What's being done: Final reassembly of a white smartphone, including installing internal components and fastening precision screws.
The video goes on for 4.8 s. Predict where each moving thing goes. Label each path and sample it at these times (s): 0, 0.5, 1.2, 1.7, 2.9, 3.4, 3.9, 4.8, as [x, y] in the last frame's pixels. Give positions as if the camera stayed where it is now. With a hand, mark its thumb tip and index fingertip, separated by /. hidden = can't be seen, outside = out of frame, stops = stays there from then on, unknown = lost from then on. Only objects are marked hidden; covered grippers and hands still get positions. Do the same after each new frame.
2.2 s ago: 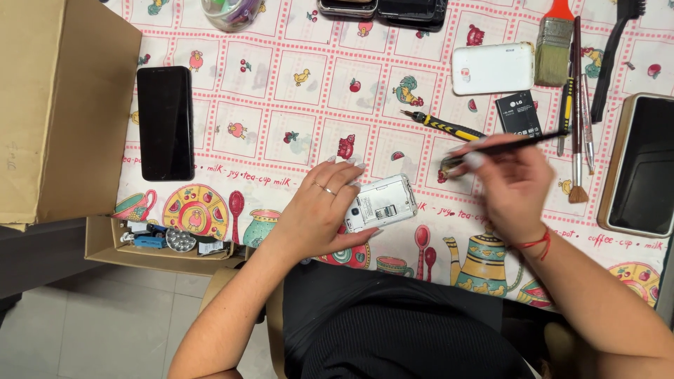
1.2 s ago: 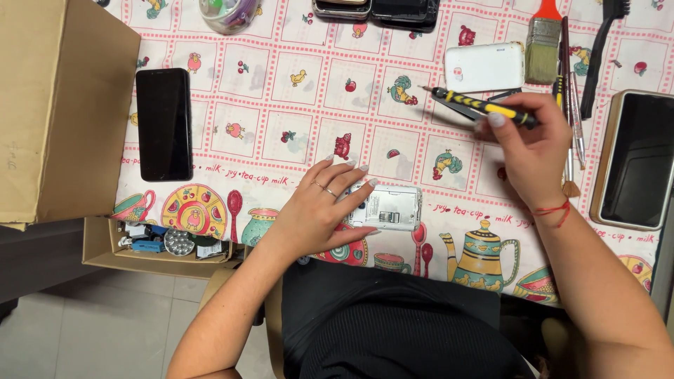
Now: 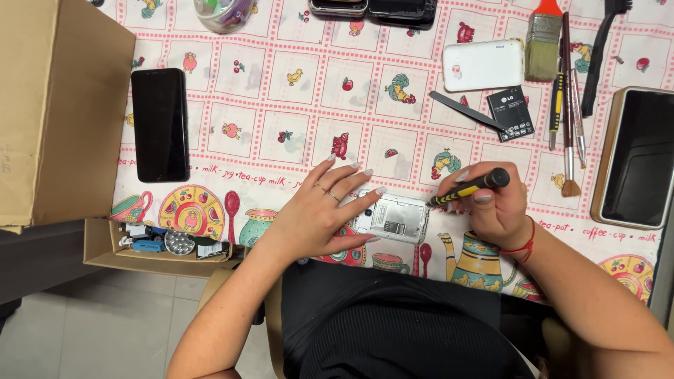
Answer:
right hand: [487, 193]/[471, 178] [479, 193]/[466, 181] [474, 193]/[462, 181] [450, 195]/[463, 178] [448, 216]/[444, 209] [445, 213]/[441, 206] [438, 205]/[455, 205] [436, 208]/[444, 195]

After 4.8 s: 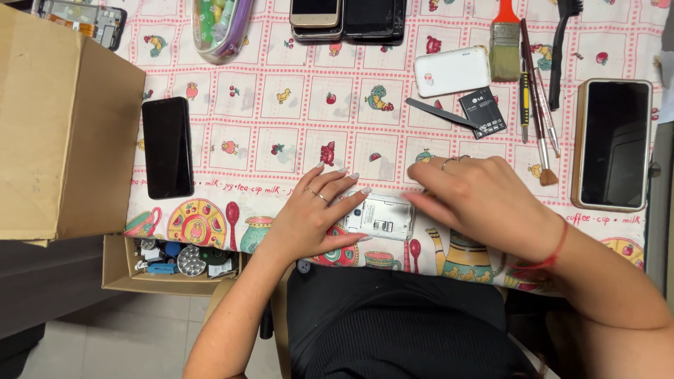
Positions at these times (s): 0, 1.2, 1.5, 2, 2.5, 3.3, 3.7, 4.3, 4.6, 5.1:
left hand: [367, 238]/[364, 197] [366, 235]/[364, 196] [366, 236]/[364, 195] [366, 236]/[366, 191] [364, 234]/[365, 189] [360, 235]/[364, 191] [348, 211]/[349, 194] [334, 217]/[345, 206] [358, 224]/[352, 209] [363, 227]/[355, 209]
right hand: [411, 199]/[418, 186] [415, 199]/[436, 192] [422, 211]/[420, 201] [420, 206]/[430, 196] [416, 202]/[440, 191] [426, 202]/[440, 193] [423, 208]/[430, 202] [423, 213]/[434, 205] [426, 210]/[437, 207] [420, 211]/[435, 206]

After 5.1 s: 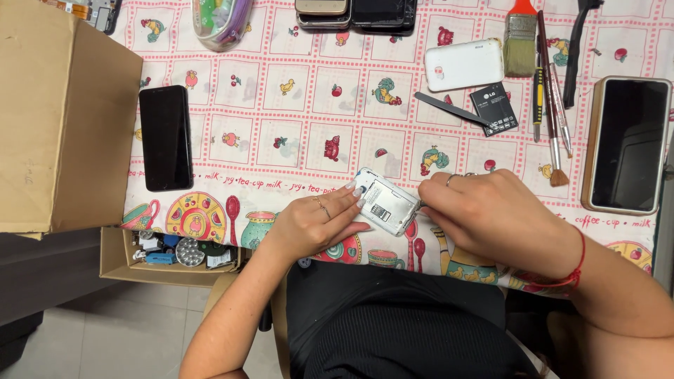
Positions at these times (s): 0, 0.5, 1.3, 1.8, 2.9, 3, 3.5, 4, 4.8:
white smartphone with open back: [384, 202] [382, 202] [382, 202] [384, 202] [381, 207] [379, 208] [376, 208] stops
black and yellow precision screwdriver: hidden hidden [430, 200] [433, 198] [432, 158] stops
black tweezers: [453, 109] [453, 109] [453, 109] [453, 109] [448, 118] [448, 119] [358, 60] [324, 22] [338, 39]
left hand: [368, 225]/[360, 207] [368, 225]/[360, 206] [365, 222]/[361, 210] [366, 224]/[360, 210] [373, 230]/[374, 193] [374, 229]/[373, 191] [373, 230]/[367, 192] stops
right hand: [427, 211]/[444, 205] [422, 212]/[437, 211] [426, 207]/[436, 193] [429, 204]/[446, 196] [464, 129]/[472, 125] [463, 131]/[468, 128] [363, 81]/[363, 60] [309, 44]/[307, 33] [323, 56]/[326, 50]

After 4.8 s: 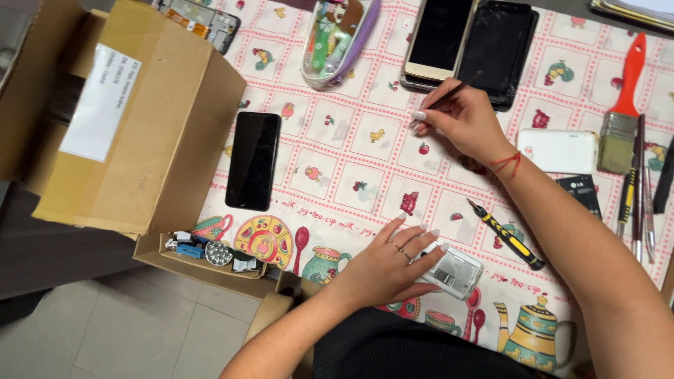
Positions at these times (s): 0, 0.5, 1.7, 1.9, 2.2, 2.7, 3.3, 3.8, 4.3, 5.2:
white smartphone with open back: [449, 267] [458, 268] [462, 287] stops
black and yellow precision screwdriver: [505, 235] [505, 235] [505, 235] [505, 235] [505, 235] [505, 235] [505, 235] [505, 235] [505, 235] [528, 228]
black tweezers: [439, 102] [548, 238] [537, 273] [538, 268] [539, 266] [541, 267] [544, 268] [542, 268] [598, 237] [548, 214]
left hand: [441, 288]/[444, 250] [459, 289]/[441, 258] [470, 327]/[481, 276] [470, 327]/[479, 276] [470, 328]/[479, 276] [471, 327]/[478, 276] [471, 327]/[479, 276] [471, 328]/[479, 276] [470, 327]/[480, 276] [468, 326]/[484, 283]
right hand: [422, 115]/[426, 110] [506, 241]/[516, 238] [493, 264]/[506, 267] [493, 263]/[504, 264] [494, 262]/[505, 262] [495, 263]/[505, 261] [495, 263]/[505, 261] [494, 262]/[503, 259] [543, 235]/[553, 227] [533, 239]/[539, 228]

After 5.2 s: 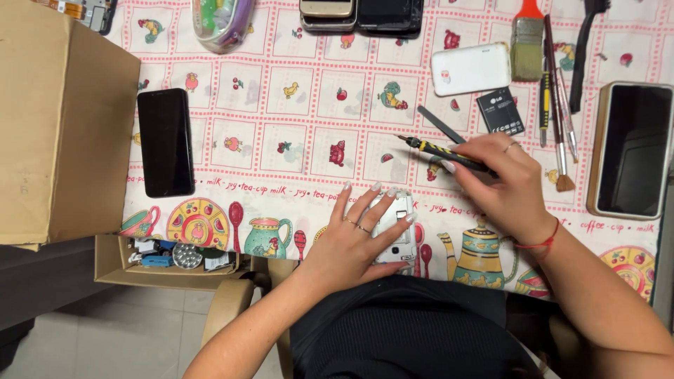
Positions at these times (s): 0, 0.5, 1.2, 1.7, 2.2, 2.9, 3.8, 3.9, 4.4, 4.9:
black and yellow precision screwdriver: [448, 155] [461, 167] [446, 167] [446, 167] [444, 178] [441, 186] [424, 181] [422, 184] [424, 186] [431, 174]
right hand: [451, 164]/[453, 151] [448, 165]/[467, 147] [461, 141]/[467, 145] [457, 145]/[464, 147] [448, 164]/[456, 161] [436, 183]/[439, 172] [422, 166]/[428, 170] [419, 172]/[411, 174] [412, 195]/[443, 183] [416, 192]/[430, 155]

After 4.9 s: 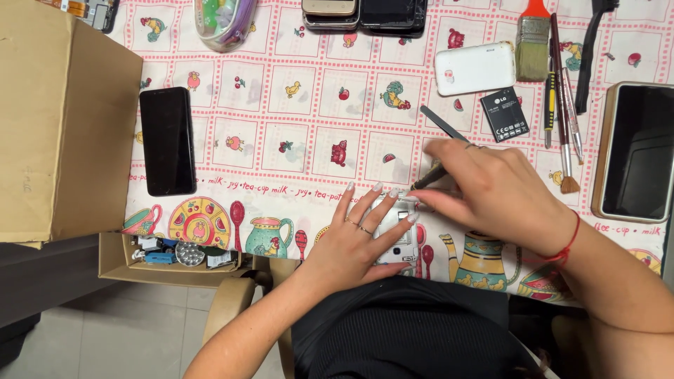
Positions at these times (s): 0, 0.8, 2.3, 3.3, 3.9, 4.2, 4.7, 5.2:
white smartphone with open back: [395, 232] [395, 231] [395, 232] [395, 232] [394, 232] [395, 232] [397, 232] [393, 213]
black and yellow precision screwdriver: [434, 175] [429, 184] [432, 180] [431, 182] [421, 190] [424, 190] [470, 169] [516, 148]
left hand: [407, 266]/[411, 221] [407, 266]/[412, 220] [408, 267]/[411, 222] [408, 267]/[412, 221] [409, 267]/[414, 220] [409, 266]/[413, 220] [411, 267]/[414, 221] [400, 254]/[421, 231]
right hand: [419, 193]/[434, 156] [421, 200]/[421, 175] [424, 191]/[428, 168] [418, 199]/[427, 168] [418, 195]/[422, 189] [417, 190]/[427, 189] [415, 192]/[424, 196] [515, 161]/[526, 164]

